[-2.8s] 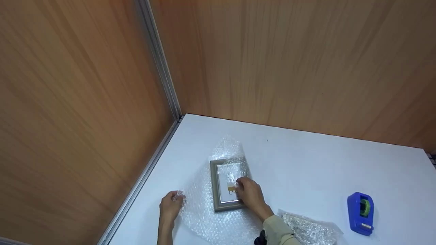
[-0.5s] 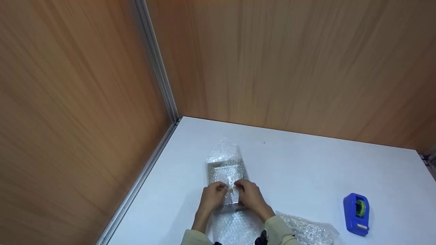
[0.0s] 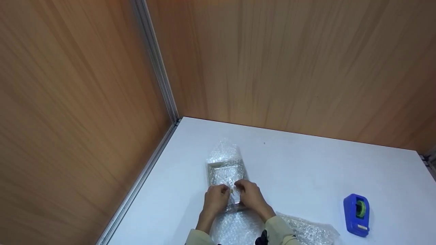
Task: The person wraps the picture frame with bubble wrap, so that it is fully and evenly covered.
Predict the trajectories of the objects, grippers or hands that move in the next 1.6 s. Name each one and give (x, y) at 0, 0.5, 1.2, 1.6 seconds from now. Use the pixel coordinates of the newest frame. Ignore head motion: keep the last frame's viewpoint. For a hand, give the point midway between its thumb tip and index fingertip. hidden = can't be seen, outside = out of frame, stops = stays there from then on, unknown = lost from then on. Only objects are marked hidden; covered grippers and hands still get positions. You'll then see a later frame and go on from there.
left hand: (227, 190) (231, 194) (234, 201) (231, 201)

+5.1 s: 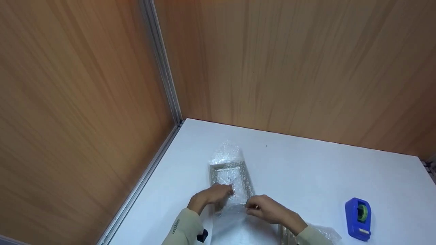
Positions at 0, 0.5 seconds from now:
right hand: (242, 213) (242, 199)

